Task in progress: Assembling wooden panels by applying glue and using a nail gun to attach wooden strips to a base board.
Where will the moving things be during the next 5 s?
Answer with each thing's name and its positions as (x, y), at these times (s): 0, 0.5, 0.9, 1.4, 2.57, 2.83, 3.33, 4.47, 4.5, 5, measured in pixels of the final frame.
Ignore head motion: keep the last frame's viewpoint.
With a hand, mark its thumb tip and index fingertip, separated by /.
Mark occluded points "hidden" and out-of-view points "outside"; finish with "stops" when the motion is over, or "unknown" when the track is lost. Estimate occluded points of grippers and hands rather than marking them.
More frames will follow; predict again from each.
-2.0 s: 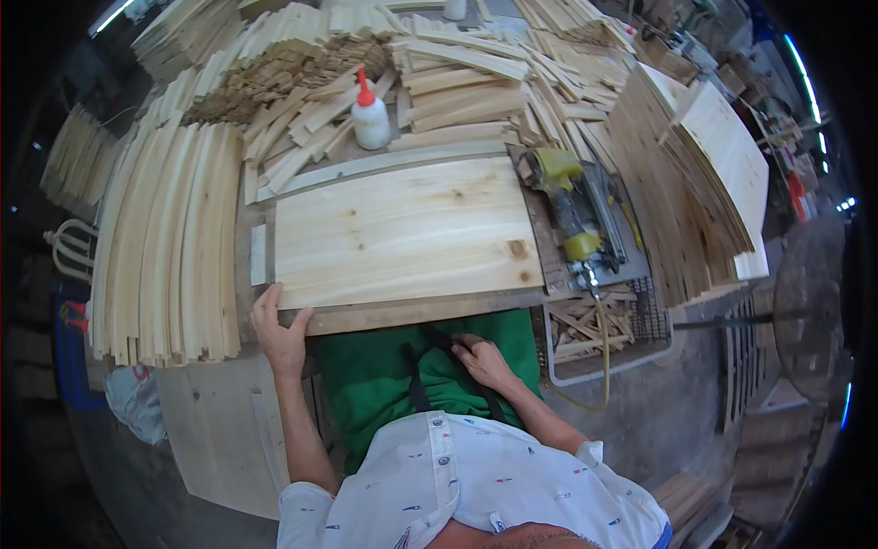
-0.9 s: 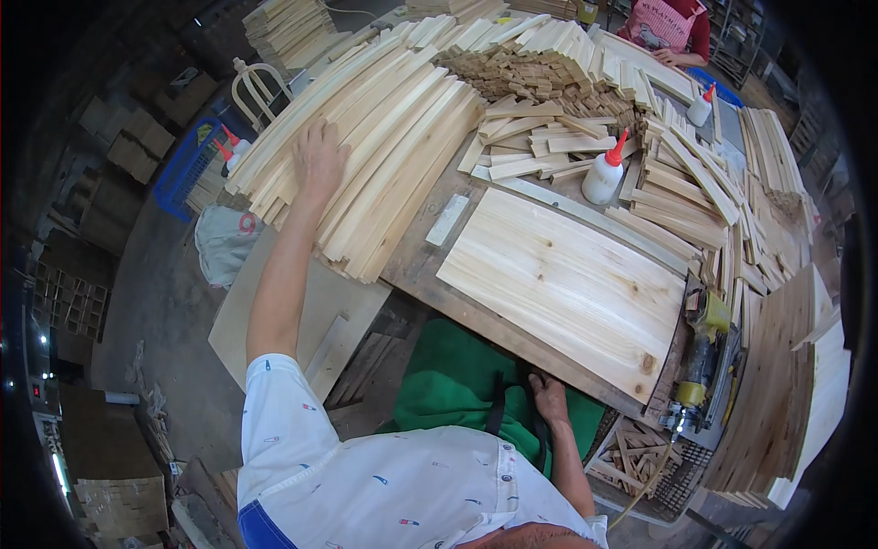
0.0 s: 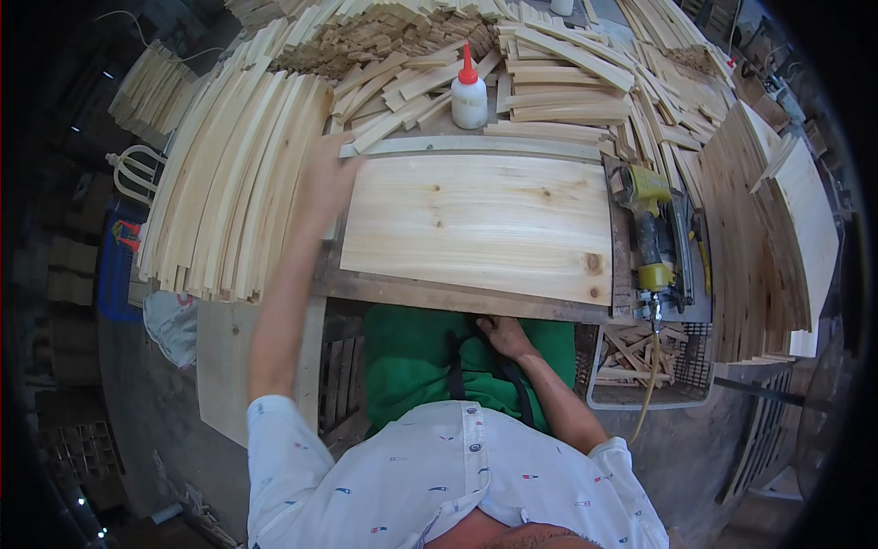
white glue bottle with red nozzle: (469, 97) (467, 94) (458, 198) (525, 230) (441, 118) (415, 114) (396, 115) (424, 113) (426, 113) (505, 120)
left hand: (352, 149)/(340, 124) (318, 102)/(306, 91) (203, 212)/(192, 195) (434, 169)/(406, 142) (476, 239)/(462, 194) (461, 219)/(443, 173) (329, 240)/(325, 230) (361, 246)/(356, 236) (362, 245)/(357, 236) unknown
right hand: (537, 374)/(540, 366) (542, 324)/(546, 311) (458, 320)/(457, 306) (482, 404)/(482, 391) (517, 225)/(508, 204) (496, 196)/(488, 177) (454, 129)/(457, 115) (402, 110)/(423, 94) (403, 109)/(424, 94) (452, 104)/(475, 91)

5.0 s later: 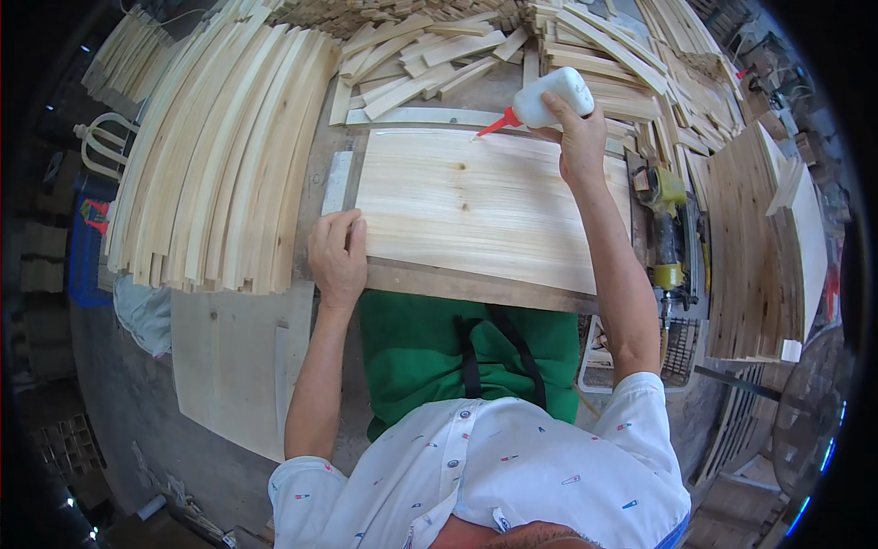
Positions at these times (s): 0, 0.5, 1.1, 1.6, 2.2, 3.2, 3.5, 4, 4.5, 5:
white glue bottle with red nozzle: (546, 100) (617, 128) (658, 149) (659, 165) (669, 205) (648, 229) (491, 119) (416, 101) (410, 176) (440, 196)
right hand: (496, 75)/(515, 65) (587, 101)/(600, 98) (647, 143)/(659, 144) (653, 149)/(667, 149) (660, 171)/(694, 173) (575, 145)/(615, 141) (516, 126)/(557, 112) (525, 143)/(538, 124) (463, 185)/(462, 155) (440, 141)/(471, 123)

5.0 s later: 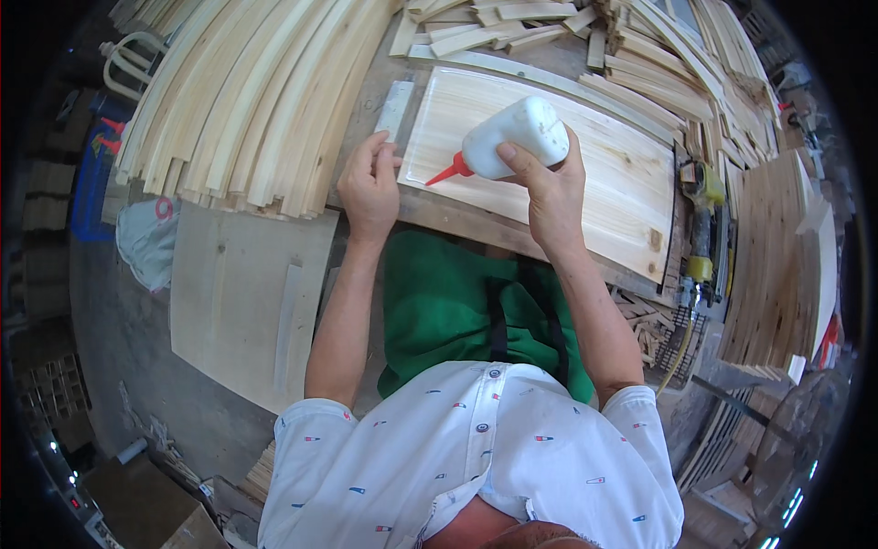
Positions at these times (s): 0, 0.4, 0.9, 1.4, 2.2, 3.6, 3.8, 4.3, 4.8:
white glue bottle with red nozzle: (508, 141) (624, 211) (630, 208) (640, 215) (710, 284) (665, 236) (587, 190) (513, 48) (564, 39)
left hand: (417, 194)/(415, 183) (526, 175)/(527, 164) (499, 155)/(502, 143) (414, 144)/(413, 131) (540, 159)/(537, 147) (237, 114)/(230, 100) (205, 111)/(195, 95) (280, 77)/(267, 64) (658, 177)/(656, 114)
right hand: (521, 87)/(547, 80) (637, 164)/(650, 159) (599, 176)/(618, 159) (631, 219)/(650, 200) (672, 229)/(699, 211) (730, 154)/(740, 144) (735, 67)/(745, 62) (750, 125)/(751, 118) (684, 149)/(655, 129)

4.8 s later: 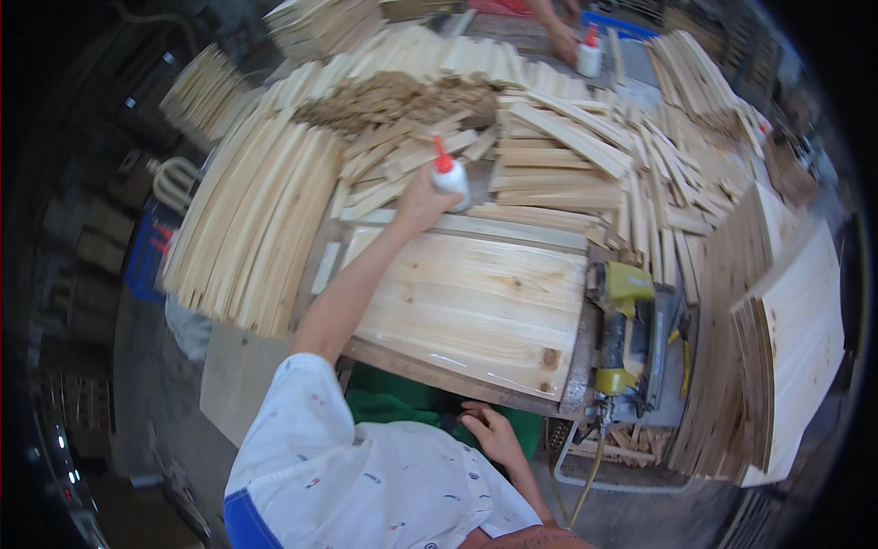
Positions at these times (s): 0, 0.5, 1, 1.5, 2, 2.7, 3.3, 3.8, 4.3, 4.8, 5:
long wooden strip: hidden hidden hidden (237, 216) (343, 241) (443, 294) (471, 229) (472, 232) (474, 231) (466, 235) (461, 236)
olive-green pneumatic nail gun: (624, 329) (624, 329) (624, 329) (624, 329) (624, 329) (624, 329) (624, 329) (624, 329) (624, 329) (620, 310) (619, 313)
left hand: (523, 303)/(501, 244) (290, 239)/(264, 215) (292, 245)/(277, 225) (287, 236)/(278, 224) (321, 197)/(318, 191) (515, 210)/(523, 199) (403, 278)/(415, 262) (425, 298)/(438, 284) (459, 247)/(467, 237) (435, 238)/(442, 227) (379, 241)/(384, 229)
right hand: (557, 263)/(527, 251) (378, 418)/(372, 409) (372, 434)/(375, 422) (438, 414)/(440, 405) (463, 463)/(470, 454) (468, 481)/(474, 472) (605, 318)/(615, 301) (576, 313)/(569, 303) (606, 333)/(604, 322) (592, 315)/(588, 303) (534, 298)/(531, 286)

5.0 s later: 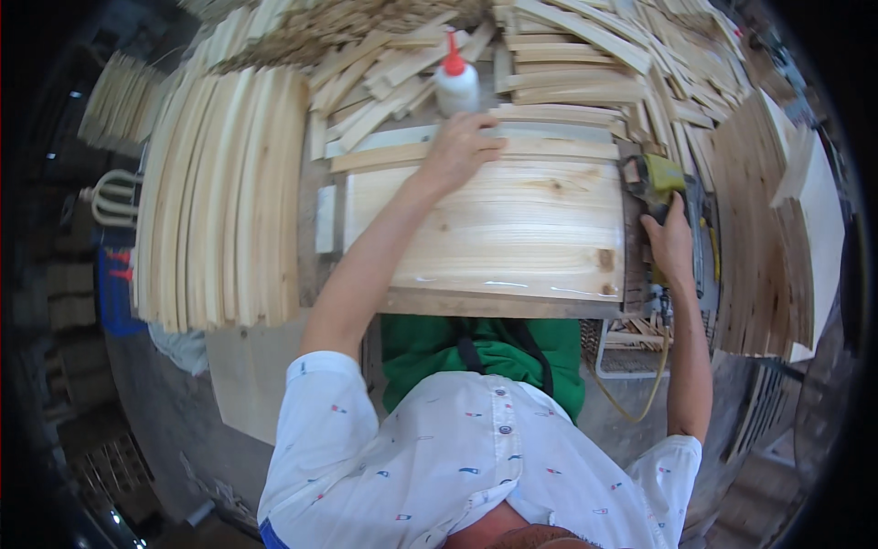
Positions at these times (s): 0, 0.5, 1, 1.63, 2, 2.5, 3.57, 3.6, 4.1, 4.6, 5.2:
long wooden strip: (479, 147) (479, 145) (475, 147) (473, 147) (460, 156) (478, 139) (462, 143) stops
olive-green pneumatic nail gun: (669, 213) (673, 184) (653, 177) (654, 178) (628, 196) (410, 154) (547, 157) (559, 157) (573, 164) (582, 169) (582, 169)
short wooden strip: hidden hidden hidden hidden (366, 124) (366, 124) (366, 124) (366, 124) (366, 124) (389, 109) (344, 186)
left hand: (380, 172)/(382, 157) (494, 157)/(499, 145) (570, 164)/(577, 155) (378, 180)/(381, 167) (329, 200)/(329, 184) (322, 188)/(321, 171) (428, 171)/(425, 161) (436, 168)/(433, 159) (405, 149)/(402, 139) (307, 139)/(304, 132) (275, 191)/(271, 183)
right hand: (590, 206)/(579, 192) (679, 218)/(682, 204) (693, 245)/(721, 227) (555, 140)/(561, 144) (477, 126)/(492, 127) (445, 108)/(462, 114) (467, 171)/(485, 173) (474, 169)/(494, 172) (472, 144)/(489, 153) (510, 119)/(518, 125) (523, 149)/(531, 153)

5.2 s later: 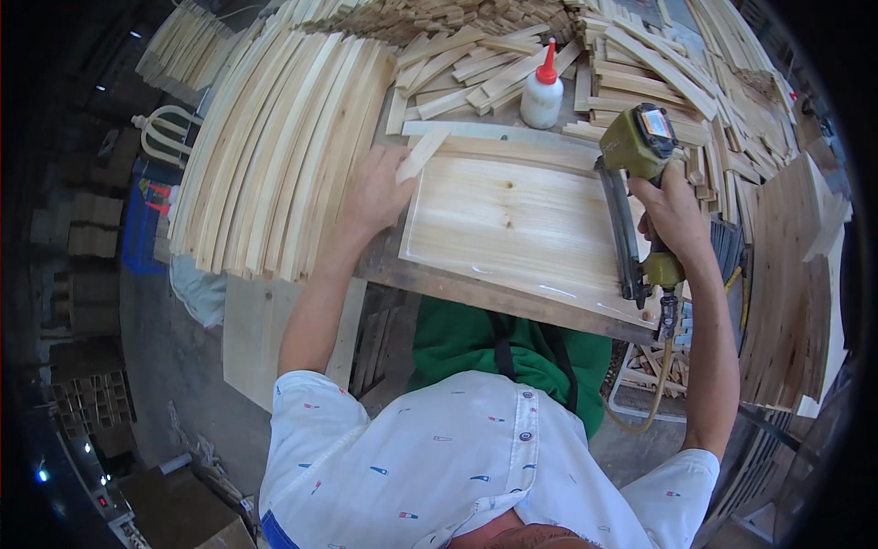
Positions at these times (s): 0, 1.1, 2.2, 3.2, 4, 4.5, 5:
olive-green pneumatic nail gun: (643, 192) (708, 244) (715, 271) (710, 269) (713, 268) (713, 240) (707, 258)
short wooden strip: (416, 161) (423, 191) stops
short wooden strip: hidden hidden (653, 153) (658, 252) (653, 245) (662, 250) (660, 255)
left hand: (347, 149)/(344, 141) (541, 167)/(541, 138) (573, 176)/(576, 155) (631, 197)/(640, 177) (642, 241)/(637, 222) (641, 295)/(649, 241) (641, 321)/(654, 266)
right hand: (597, 160)/(601, 167) (750, 236)/(752, 245) (737, 276)/(734, 279) (691, 301)/(692, 300) (708, 255)/(706, 260) (708, 239)/(708, 243) (708, 266)/(706, 270)

